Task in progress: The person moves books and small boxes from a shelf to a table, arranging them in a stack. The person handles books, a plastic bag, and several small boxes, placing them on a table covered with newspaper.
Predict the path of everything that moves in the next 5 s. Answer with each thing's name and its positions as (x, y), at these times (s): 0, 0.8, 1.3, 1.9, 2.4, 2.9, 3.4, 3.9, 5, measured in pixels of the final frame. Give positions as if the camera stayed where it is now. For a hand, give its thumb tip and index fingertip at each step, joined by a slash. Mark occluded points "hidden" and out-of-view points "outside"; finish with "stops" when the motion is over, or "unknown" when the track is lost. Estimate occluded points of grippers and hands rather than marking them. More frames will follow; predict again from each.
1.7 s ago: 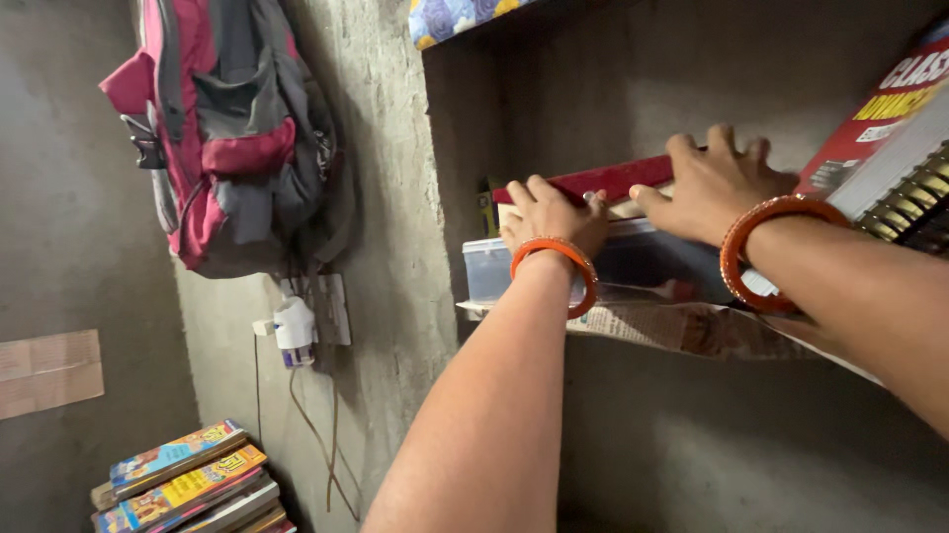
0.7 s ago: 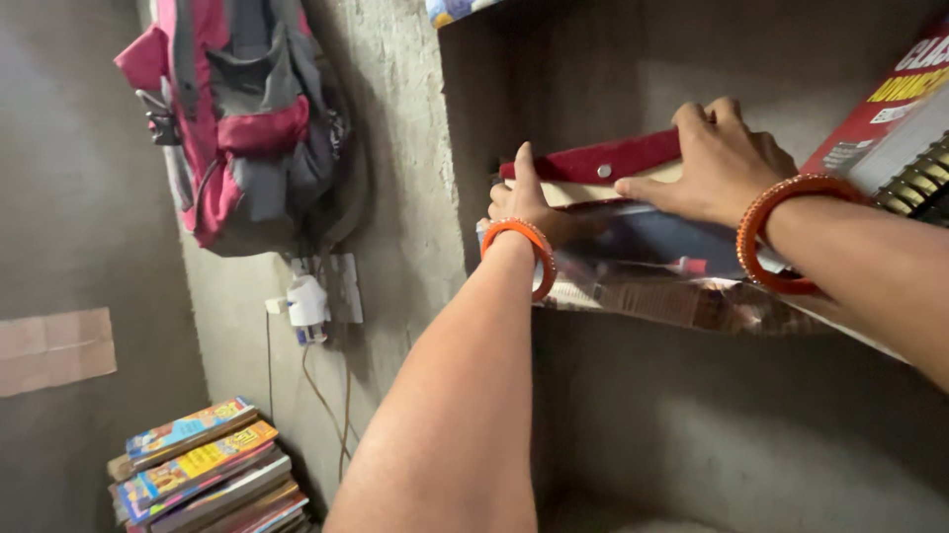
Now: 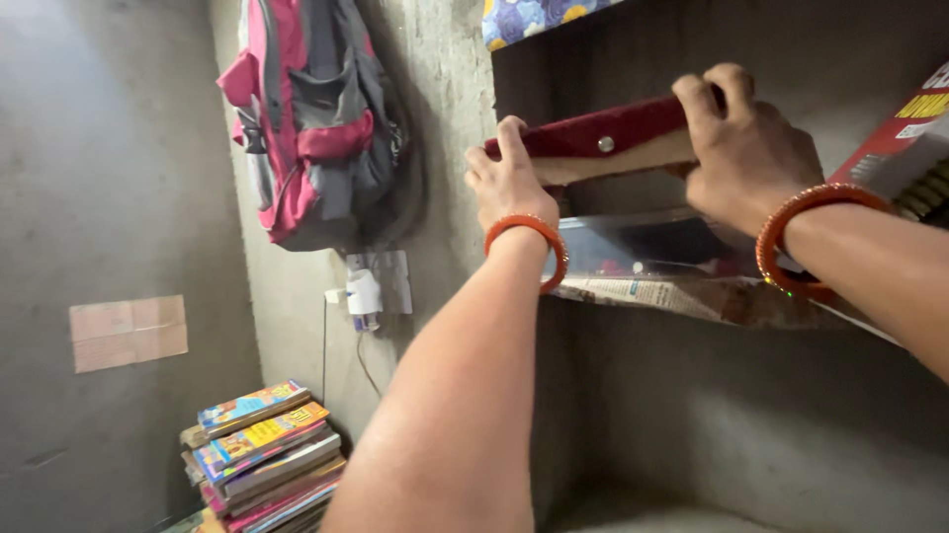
maroon and beige box with snap button: (608, 144) (197, 104) outside outside outside outside outside outside outside
left hand: (537, 202)/(523, 128) (115, 190)/(21, 50) outside outside outside outside outside outside outside
right hand: (712, 173)/(687, 92) (333, 149)/(318, 40) outside outside (77, 488)/(40, 429) outside/(91, 521) outside outside outside

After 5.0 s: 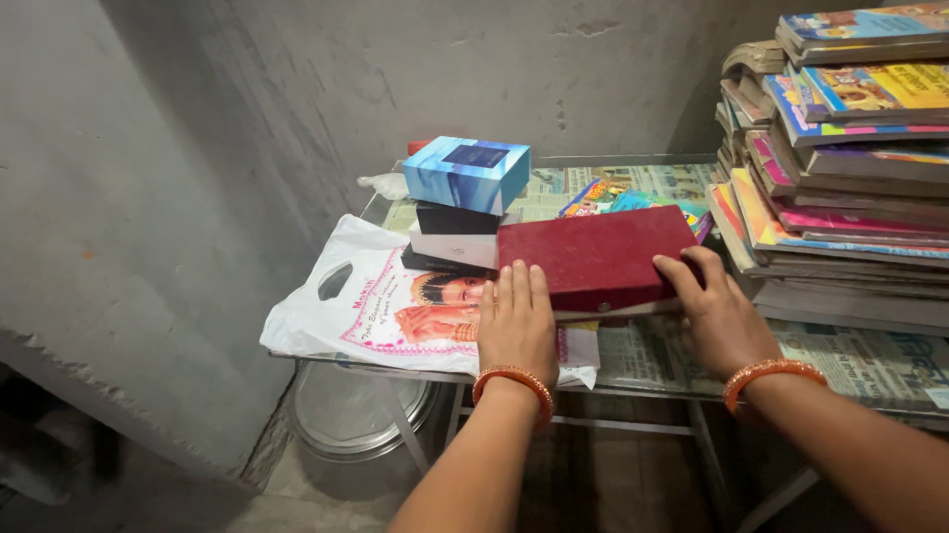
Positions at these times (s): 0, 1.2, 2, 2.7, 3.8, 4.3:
left hand: (536, 324)/(531, 265) (549, 263)/(527, 198) outside unknown
right hand: (690, 321)/(659, 259) (684, 249)/(659, 177) unknown

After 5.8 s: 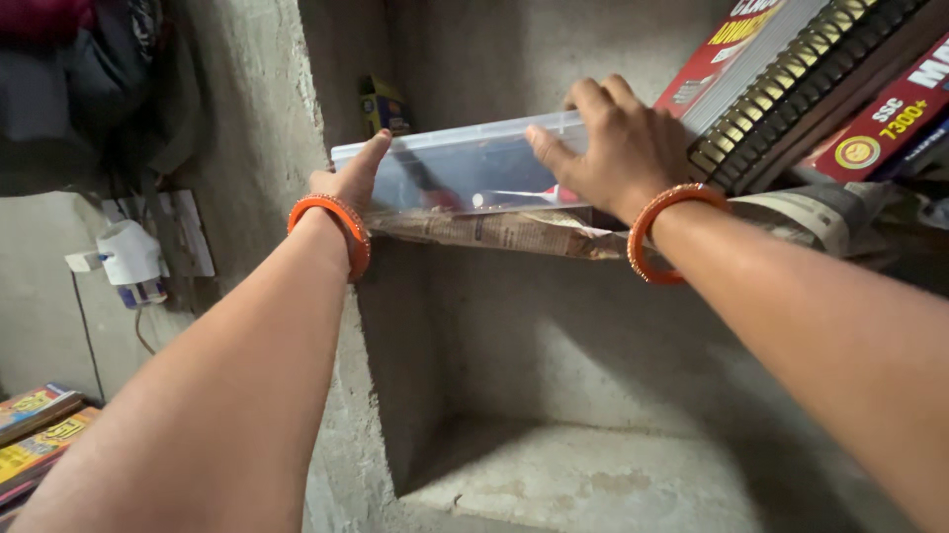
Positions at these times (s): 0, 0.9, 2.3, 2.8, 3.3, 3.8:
clear plastic storage box: (472, 169) (467, 155) (262, 94) outside outside outside
left hand: (388, 136)/(336, 177) (359, 108)/(365, 143) outside/(96, 86) outside unknown
right hand: (537, 140)/(579, 115) (544, 208)/(547, 92) (433, 187)/outside (124, 281)/outside outside outside

